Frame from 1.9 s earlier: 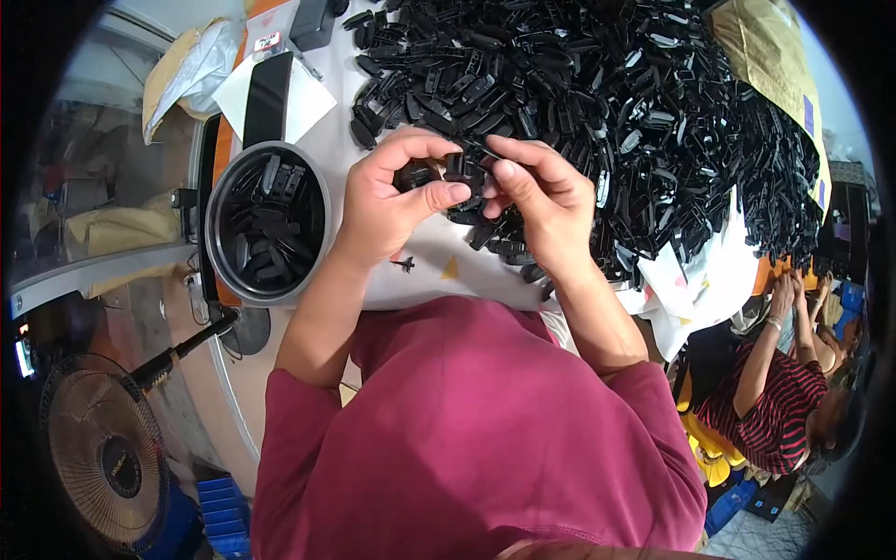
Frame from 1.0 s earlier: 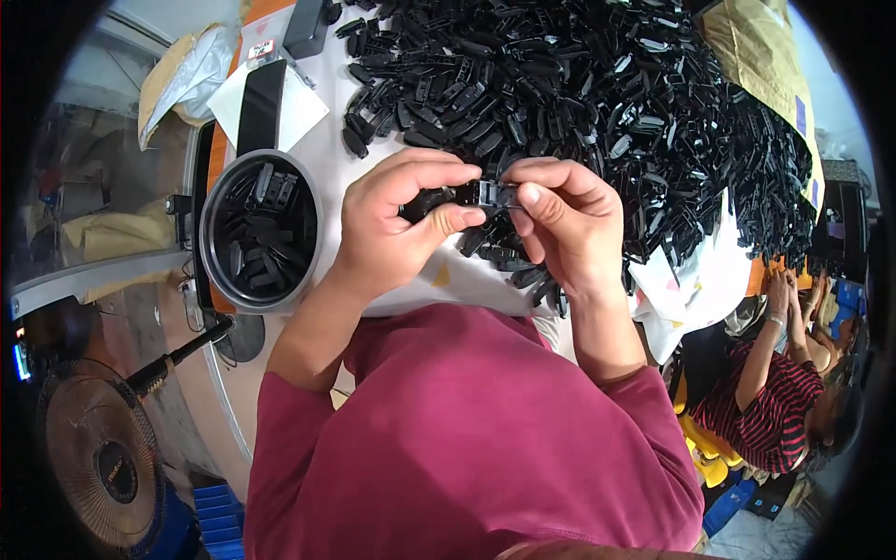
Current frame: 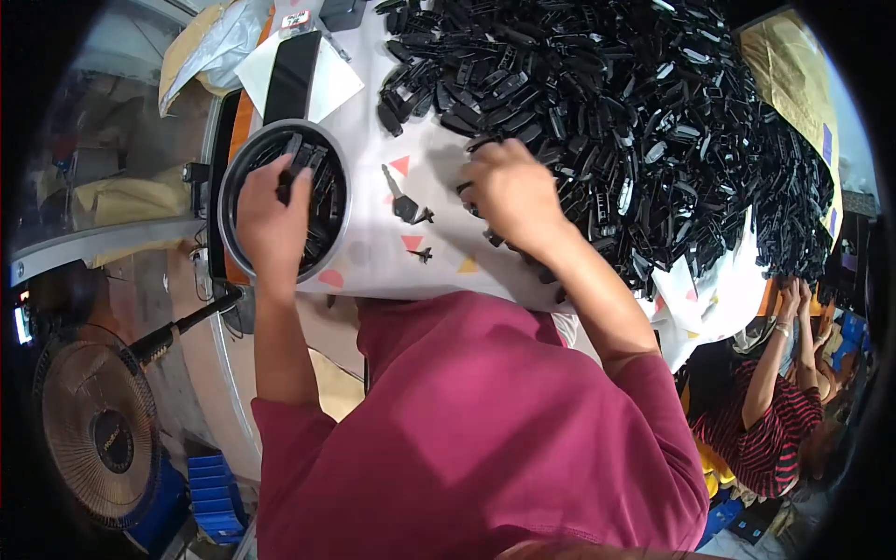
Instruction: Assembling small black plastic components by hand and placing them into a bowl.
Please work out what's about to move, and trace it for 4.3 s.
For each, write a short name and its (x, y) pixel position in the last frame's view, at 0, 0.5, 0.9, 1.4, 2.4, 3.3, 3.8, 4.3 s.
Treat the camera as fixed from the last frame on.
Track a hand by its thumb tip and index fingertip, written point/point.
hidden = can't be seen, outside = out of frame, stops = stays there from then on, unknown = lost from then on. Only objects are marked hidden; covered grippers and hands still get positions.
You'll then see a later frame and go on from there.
small flat black plastic piece with thin stem: (403, 207) (403, 207) (403, 207) (409, 199) (328, 92) (340, 81) stops
black plastic clip base: hidden (468, 183) (432, 152) hidden hidden (543, 167) (573, 157) (565, 178)
black plastic clip cover: hidden hidden hidden hidden (570, 199) (588, 167) (586, 175) (585, 183)
left hand: (312, 171)/(295, 154) (458, 193)/(449, 176) (424, 167)/(426, 145) (420, 200)/(394, 197) (342, 68)/(329, 69) (544, 176)/(552, 135) (556, 170)/(557, 127) (550, 189)/(558, 154)
right hand: (478, 193)/(479, 174) (559, 161)/(560, 148) (573, 227)/(569, 198) (517, 194)/(527, 175) (582, 208)/(564, 183) (584, 182)/(599, 142) (592, 207)/(604, 175) (592, 208)/(603, 178)

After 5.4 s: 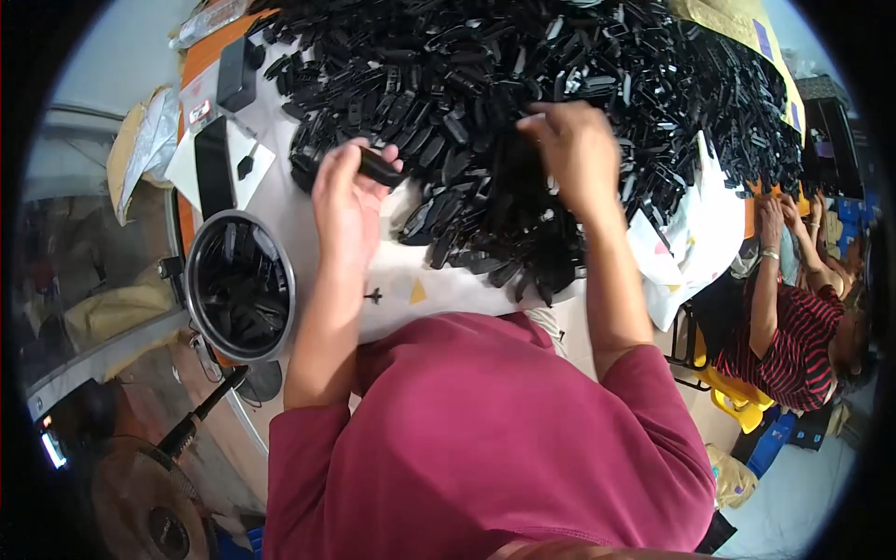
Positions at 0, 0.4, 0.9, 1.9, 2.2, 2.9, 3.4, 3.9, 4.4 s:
black plastic clip base: hidden hidden (425, 147) (445, 187) (454, 202) hidden hidden hidden hidden
black plastic clip cover: hidden hidden (508, 137) (464, 183) (461, 195) hidden hidden hidden hidden
black plastic clip base: hidden hidden hidden hidden hidden hidden (421, 145) (449, 161) (449, 179)
black plastic clip cover: hidden hidden hidden hidden hidden hidden (480, 136) (476, 145) (475, 154)
left hand: (370, 161)/(382, 152) (431, 161)/(414, 145) (424, 158)/(421, 146) (449, 203)/(446, 167) (442, 196)/(448, 171) (415, 148)/(407, 134) (416, 158)/(417, 129) (458, 186)/(441, 133) (449, 195)/(443, 161)
right hand: (517, 144)/(522, 132) (553, 114)/(563, 109) (512, 137)/(512, 122) (487, 205)/(470, 171) (457, 217)/(465, 192) (543, 106)/(541, 90) (472, 152)/(468, 126) (477, 168)/(477, 132) (488, 161)/(474, 149)

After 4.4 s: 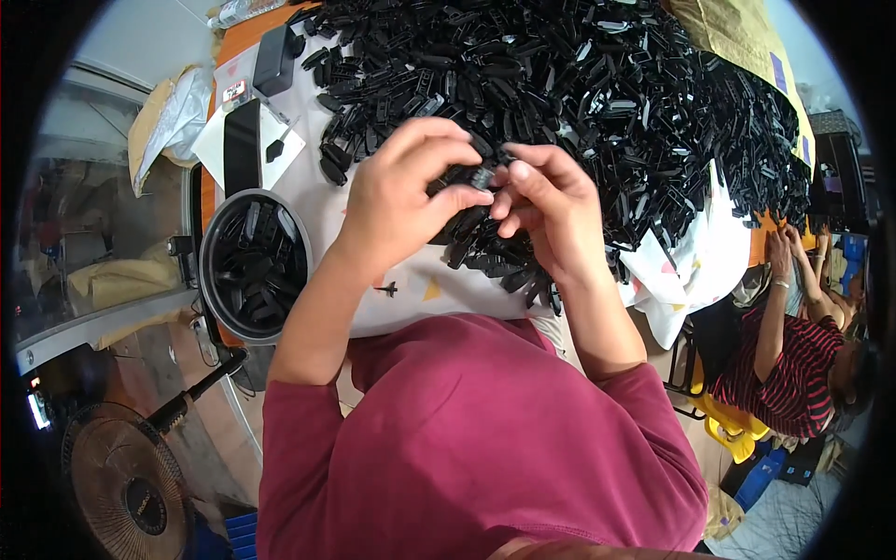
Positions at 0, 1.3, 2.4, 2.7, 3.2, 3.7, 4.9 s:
black plastic clip base: (480, 178) (475, 210) hidden hidden hidden hidden hidden
black plastic clip cover: (505, 158) (493, 211) hidden hidden hidden hidden hidden
black plastic clip base: hidden hidden hidden hidden (456, 143) (467, 160) (460, 186)
black plastic clip cover: hidden hidden hidden (569, 113) (494, 131) (536, 158) (468, 179)
left hand: (478, 194)/(477, 161) (486, 227)/(468, 192) (367, 159)/(361, 147) (425, 113)/(419, 106) (469, 162)/(450, 141) (472, 180)/(458, 138) (437, 177)/(451, 152)
right hand: (517, 166)/(504, 154) (499, 229)/(499, 198) (560, 91)/(576, 73) (570, 121)/(585, 127) (503, 144)/(508, 136) (527, 176)/(530, 138) (466, 210)/(470, 183)

